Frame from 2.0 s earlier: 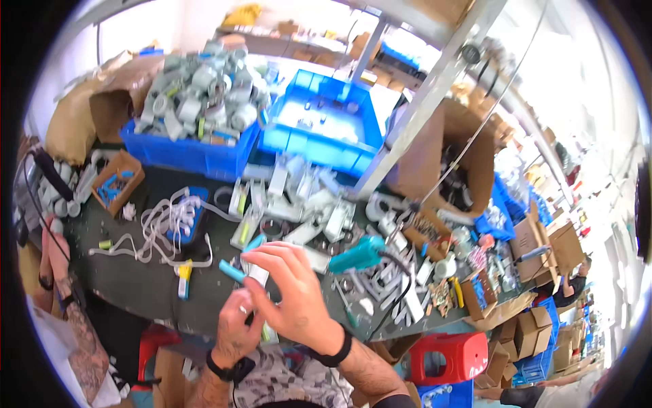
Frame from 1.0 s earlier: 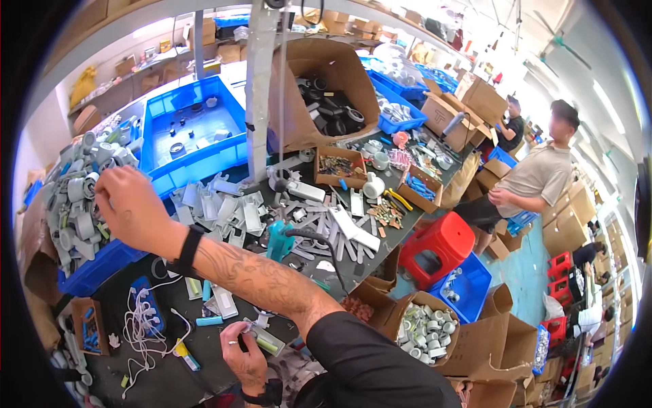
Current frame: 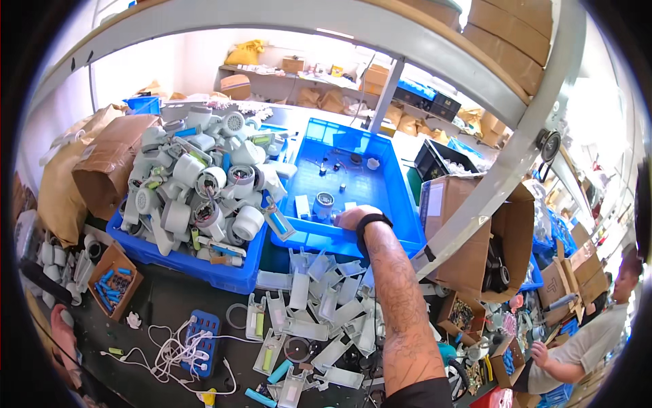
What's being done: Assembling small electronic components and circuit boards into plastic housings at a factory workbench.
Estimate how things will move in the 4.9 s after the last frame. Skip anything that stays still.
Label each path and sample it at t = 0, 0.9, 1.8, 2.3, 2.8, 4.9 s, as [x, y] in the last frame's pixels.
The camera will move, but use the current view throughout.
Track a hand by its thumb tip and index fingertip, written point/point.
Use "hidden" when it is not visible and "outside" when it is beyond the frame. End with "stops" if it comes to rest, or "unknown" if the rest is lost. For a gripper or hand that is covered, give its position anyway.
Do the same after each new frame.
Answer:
right hand: [337, 228]/[337, 226] [358, 191]/[360, 187] outside outside outside outside

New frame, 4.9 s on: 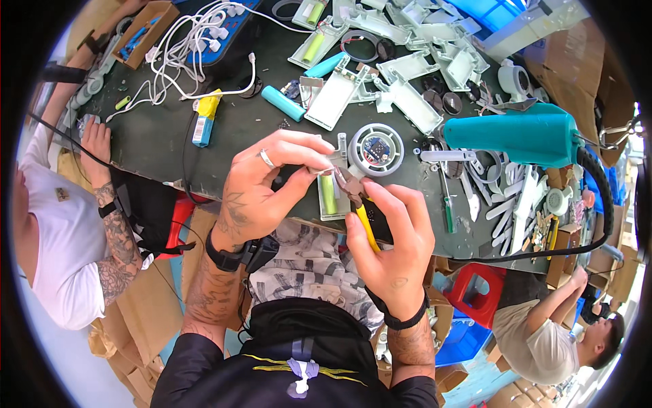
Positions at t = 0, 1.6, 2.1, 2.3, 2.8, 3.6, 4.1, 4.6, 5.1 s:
yellow-handled cutting pliers: [359, 204] [381, 220] [347, 228] [338, 238] [343, 244] [335, 240] stops
open grey handheld fan with round display head and green battery: [351, 168] [362, 179] [359, 175] [355, 183] [366, 194] [362, 199] [360, 197] [364, 191] [365, 195]
small green charging circuit board: [322, 170] [338, 186] [337, 180] [333, 183] [346, 204] stops
left hand: [314, 174]/[324, 159] [328, 192]/[337, 174] [332, 189]/[332, 166] [327, 193]/[330, 170] [339, 212]/[336, 191] [331, 214]/[336, 190] [329, 213]/[333, 190] [333, 205]/[336, 189] [331, 204]/[329, 194]
right hand: [356, 220]/[370, 186] [390, 236]/[401, 206] [351, 248]/[371, 214] [350, 258]/[369, 225] [362, 266]/[381, 238] [356, 263]/[375, 231] [355, 257]/[371, 227] [353, 254]/[370, 225] [351, 255]/[365, 224]

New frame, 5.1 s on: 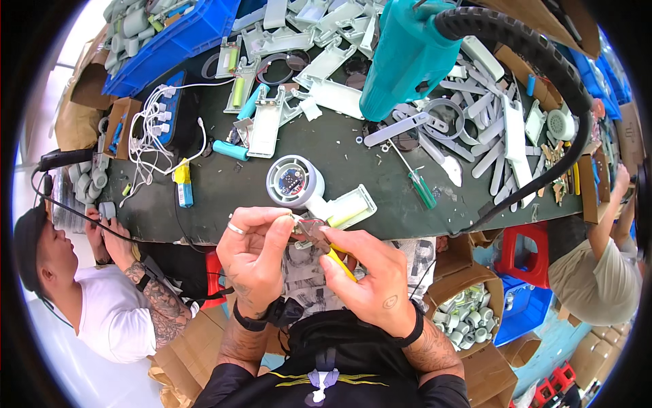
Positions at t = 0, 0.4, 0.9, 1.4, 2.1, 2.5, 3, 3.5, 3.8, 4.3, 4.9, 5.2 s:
yellow-handled cutting pliers: [328, 249] [325, 248] [332, 245] [381, 247] [515, 200] [495, 135] [505, 148] [511, 142] stops
open grey handheld fan with round display head and green battery: [315, 203] [314, 202] [306, 195] [297, 191] [290, 194] [291, 189] [290, 193] [279, 167] [281, 161] [277, 158] [272, 157] [272, 154]
small green charging circuit board: [294, 218] [290, 219] [289, 212] [283, 200] [269, 203] hidden hidden hidden hidden hidden hidden hidden
left hand: [285, 222]/[280, 214] [281, 223]/[275, 217] [272, 214]/[270, 205] [273, 199]/[269, 189] [259, 197]/[259, 190] [252, 186]/[258, 179] [253, 192]/[257, 184] [252, 183]/[255, 174] [255, 183]/[257, 175] [247, 184]/[248, 176] [242, 181]/[243, 173] [238, 178]/[239, 171]
right hand: [326, 262]/[327, 230] [324, 260]/[324, 230] [325, 264]/[330, 229] [364, 257]/[373, 224] [507, 208]/[526, 189] [508, 145]/[515, 131] [523, 193]/[540, 174] [263, 221]/[269, 211] [265, 207]/[276, 196] [262, 205]/[279, 203] [258, 205]/[277, 201] [255, 204]/[274, 200]

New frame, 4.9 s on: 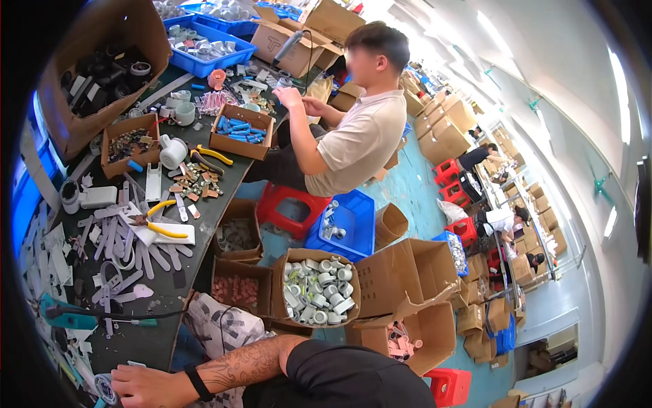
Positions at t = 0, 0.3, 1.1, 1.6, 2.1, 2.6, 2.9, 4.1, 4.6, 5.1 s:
open grey handheld fan with round display head and green battery: [107, 388] [106, 386] [120, 378] [120, 393] [120, 401] stops
left hand: outside outside outside/[120, 398] outside/[116, 407] outside outside outside outside outside outside
right hand: outside/[138, 403] outside/[137, 404] [145, 399]/[141, 395] [139, 400]/[135, 398] outside [191, 358]/[181, 355] [136, 154]/[136, 139] [213, 154]/[218, 157] outside [155, 393]/[145, 397]

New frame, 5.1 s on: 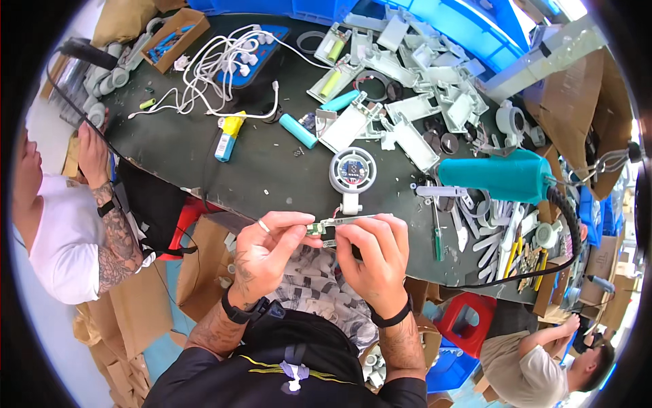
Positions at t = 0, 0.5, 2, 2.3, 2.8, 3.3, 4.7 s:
small green charging circuit board: [315, 230] [326, 231] [334, 230] [337, 230] [339, 231] [338, 229] [312, 212]
left hand: [300, 231]/[304, 219] [313, 238]/[315, 223] [324, 235]/[328, 225] [328, 238]/[329, 225] [330, 241]/[337, 223] [329, 242]/[332, 221] [306, 224]/[308, 197]
right hand: [343, 234]/[343, 225] [345, 235]/[348, 225] [342, 238]/[348, 229] [347, 237]/[355, 229] [348, 238]/[356, 230] [349, 237]/[358, 230] [339, 217]/[338, 207]

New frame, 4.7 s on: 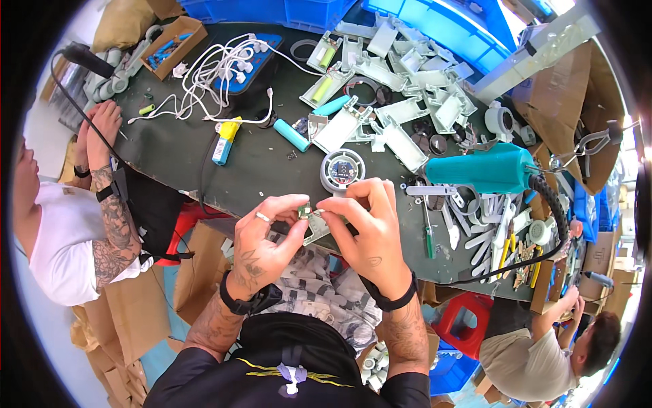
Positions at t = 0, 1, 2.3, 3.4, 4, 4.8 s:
small green charging circuit board: [305, 212] [306, 197] [312, 206] [318, 206] stops
left hand: [299, 225]/[301, 197] [293, 189]/[295, 179] [301, 202]/[303, 191] [303, 203]/[302, 195] [304, 207]/[305, 200] [305, 202]/[307, 192]

